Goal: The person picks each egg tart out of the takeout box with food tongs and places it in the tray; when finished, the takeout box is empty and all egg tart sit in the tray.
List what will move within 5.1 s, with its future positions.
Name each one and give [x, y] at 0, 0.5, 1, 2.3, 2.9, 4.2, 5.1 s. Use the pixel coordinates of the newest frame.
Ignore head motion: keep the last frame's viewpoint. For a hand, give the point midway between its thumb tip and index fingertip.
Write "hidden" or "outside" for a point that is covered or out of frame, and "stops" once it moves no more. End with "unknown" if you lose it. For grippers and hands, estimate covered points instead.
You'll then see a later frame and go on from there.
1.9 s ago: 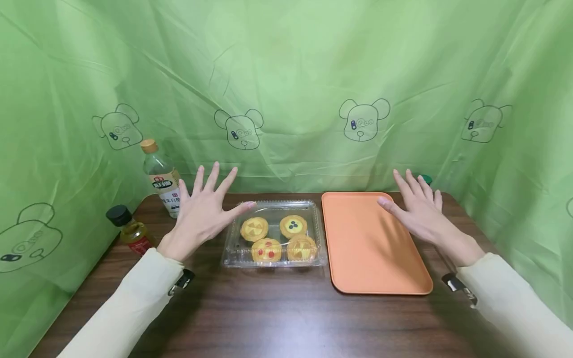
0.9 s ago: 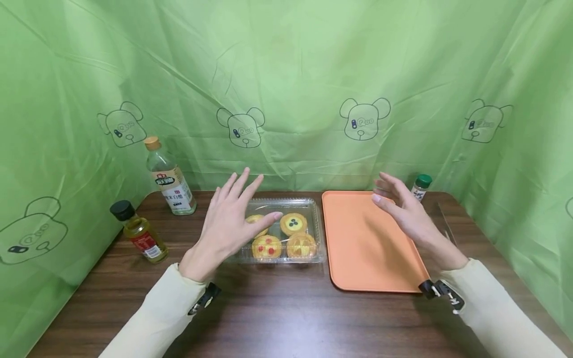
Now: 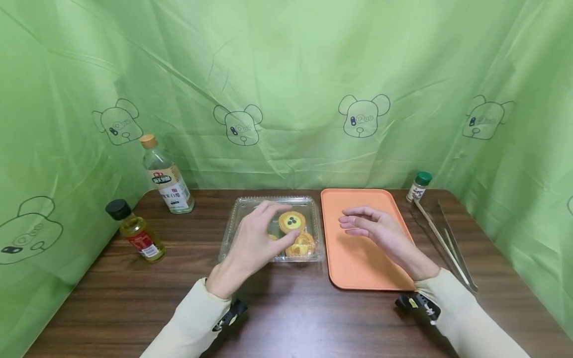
left hand: [293, 221] [306, 245] [311, 258] [310, 262] [308, 262] [306, 252] [283, 247]
right hand: [347, 216] [332, 237] [325, 256] [322, 262] [321, 263] [320, 266] [320, 241]

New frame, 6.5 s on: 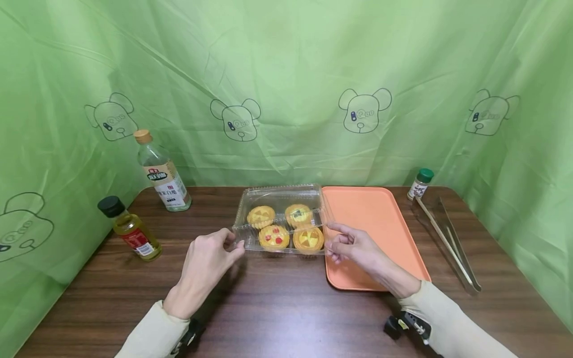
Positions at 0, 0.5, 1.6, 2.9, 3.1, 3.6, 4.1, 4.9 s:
left hand: [233, 244] [232, 247] [232, 248] [227, 245] [207, 232] [214, 218] [221, 192] [224, 154]

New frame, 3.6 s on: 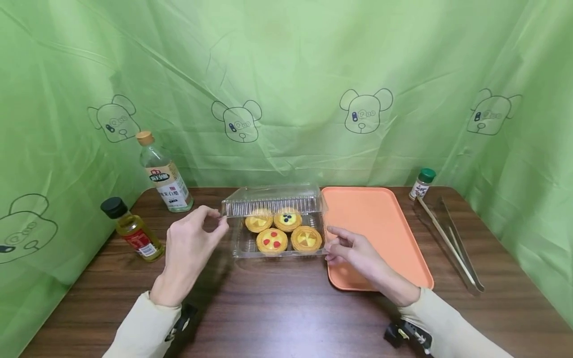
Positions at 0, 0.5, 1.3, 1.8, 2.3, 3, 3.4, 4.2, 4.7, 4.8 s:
clear plastic takeout box: [278, 222] [279, 218] [279, 211] [279, 210] [278, 213] [276, 225] [276, 234] [276, 243] stops
left hand: [216, 219] [223, 193] [226, 155] [227, 149] [228, 155] [230, 168] [234, 176] [238, 189] stops
right hand: [327, 239] [329, 238] [328, 244] [327, 249] [326, 255] [326, 268] [327, 277] stops

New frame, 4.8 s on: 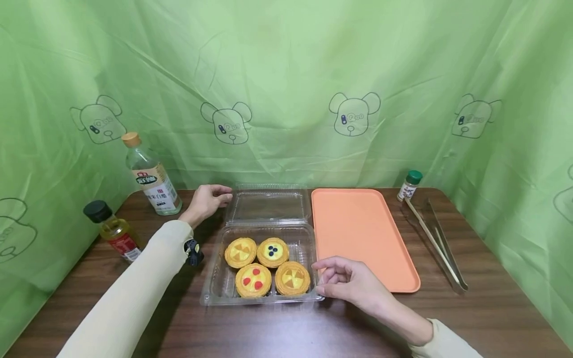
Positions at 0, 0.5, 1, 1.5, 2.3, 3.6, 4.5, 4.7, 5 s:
left hand: [229, 194] [229, 192] [228, 193] [227, 193] [226, 194] [219, 230] stops
right hand: [314, 281] [313, 281] [312, 280] [312, 280] [317, 276] [430, 204] [439, 225] [438, 233] [441, 238]

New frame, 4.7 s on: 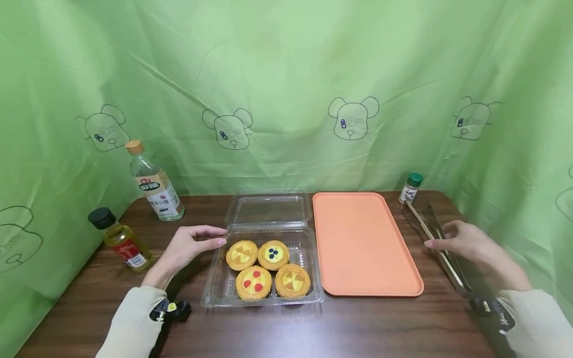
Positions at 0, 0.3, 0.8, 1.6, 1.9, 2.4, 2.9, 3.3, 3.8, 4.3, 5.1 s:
metal food tongs: [439, 247] [440, 245] [435, 220] [407, 196] [386, 195] [341, 210] [313, 232] [308, 239] [302, 244] [298, 246] [294, 248]
right hand: [440, 235] [443, 240] [456, 230] [428, 206] [405, 204] [363, 218] [335, 238] [330, 244] [324, 250] [320, 252] [310, 252]

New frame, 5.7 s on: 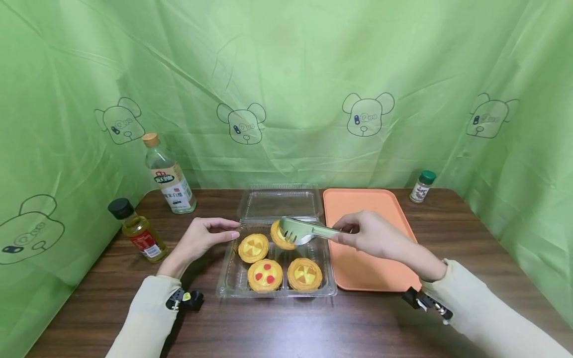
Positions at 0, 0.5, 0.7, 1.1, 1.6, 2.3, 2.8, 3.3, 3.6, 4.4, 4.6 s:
metal food tongs: [316, 232] [330, 212] [337, 205] [352, 193] [366, 188] [368, 193] [364, 197] [362, 196] [367, 194] [352, 197] [340, 205]
egg tart with blueberries: [285, 235] [298, 212] [304, 203] [320, 190] [337, 183] [340, 188] [339, 194] stops
right hand: [333, 239] [348, 221] [354, 215] [369, 202] [380, 196] [379, 200] [376, 205] [374, 204] [378, 201] [365, 205] [355, 214]

